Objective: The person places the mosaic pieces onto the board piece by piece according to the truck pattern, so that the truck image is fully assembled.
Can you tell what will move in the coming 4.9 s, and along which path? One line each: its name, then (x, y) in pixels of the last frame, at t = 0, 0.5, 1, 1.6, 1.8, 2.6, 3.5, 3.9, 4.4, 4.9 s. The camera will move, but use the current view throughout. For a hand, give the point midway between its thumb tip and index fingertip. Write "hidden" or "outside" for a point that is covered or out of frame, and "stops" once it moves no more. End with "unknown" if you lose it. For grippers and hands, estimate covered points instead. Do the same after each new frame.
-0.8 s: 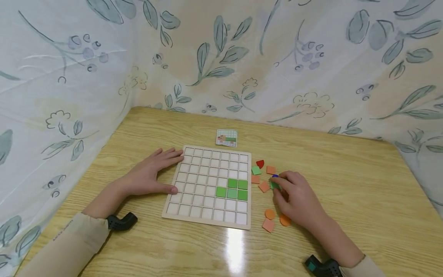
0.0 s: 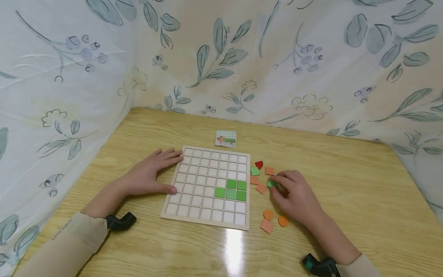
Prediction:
light green square tile: (271, 184) (264, 180) (245, 179) (225, 180) (221, 180) stops
right hand: (273, 186) (265, 181) (245, 181) (225, 181) (221, 181) (220, 183) (225, 181) (236, 175) (250, 171) (257, 172)

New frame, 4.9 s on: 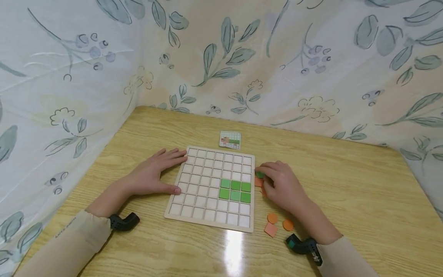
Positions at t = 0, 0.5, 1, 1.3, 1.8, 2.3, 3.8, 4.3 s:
light green square tile: (260, 175) (267, 177) (266, 177) (264, 177) (253, 179) (236, 183) (215, 180) (214, 182)
right hand: (262, 174) (268, 179) (267, 178) (265, 178) (255, 180) (238, 184) (216, 182) (215, 182)

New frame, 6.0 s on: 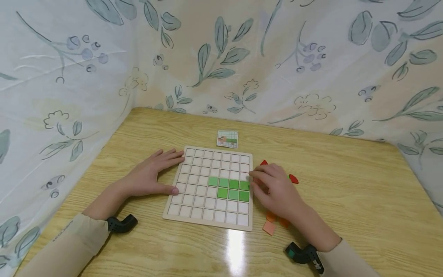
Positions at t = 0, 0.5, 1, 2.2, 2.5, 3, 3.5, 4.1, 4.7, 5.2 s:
green square tile: (285, 179) (285, 179) (286, 179) (278, 177) (269, 178) (244, 183) (222, 187) (212, 190) stops
right hand: (252, 180) (273, 178) (285, 180) (280, 179) (270, 180) (245, 185) (222, 189) (211, 193) stops

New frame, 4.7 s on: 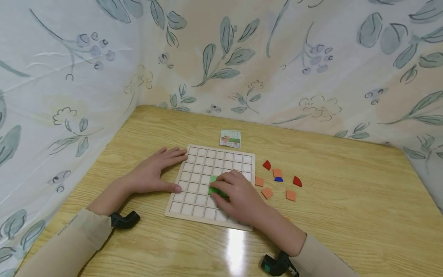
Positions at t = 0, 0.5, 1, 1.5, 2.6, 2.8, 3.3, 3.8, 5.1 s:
orange square tile: (267, 192) (267, 192) (267, 192) (267, 192) (267, 192) (267, 192) (266, 193) (266, 193) (253, 190)
right hand: (211, 193) (211, 193) (213, 192) (226, 189) (261, 192) (263, 194) (266, 196) (267, 195) (253, 192)

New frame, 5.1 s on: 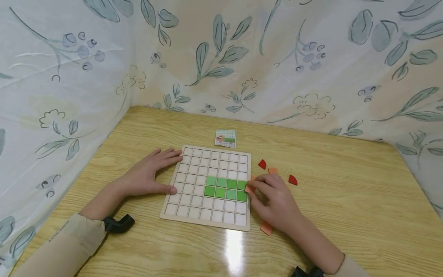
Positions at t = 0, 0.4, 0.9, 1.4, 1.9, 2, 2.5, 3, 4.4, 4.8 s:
orange square tile: (249, 189) (242, 189) (220, 190) (205, 189) (198, 190) stops
right hand: (249, 192) (243, 191) (221, 191) (205, 192) (197, 192) (197, 193) (197, 193) (200, 193) (249, 186) (256, 184)

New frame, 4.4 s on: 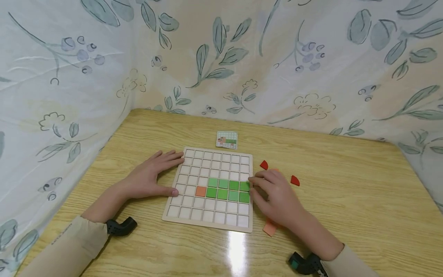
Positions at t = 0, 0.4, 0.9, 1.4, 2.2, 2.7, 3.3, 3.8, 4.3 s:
orange square tile: hidden (256, 182) (257, 182) (257, 180) (247, 178) (237, 176) (220, 177) (204, 179) (201, 181)
right hand: (251, 187) (258, 185) (258, 184) (259, 181) (249, 179) (238, 178) (221, 179) (205, 181) (201, 182)

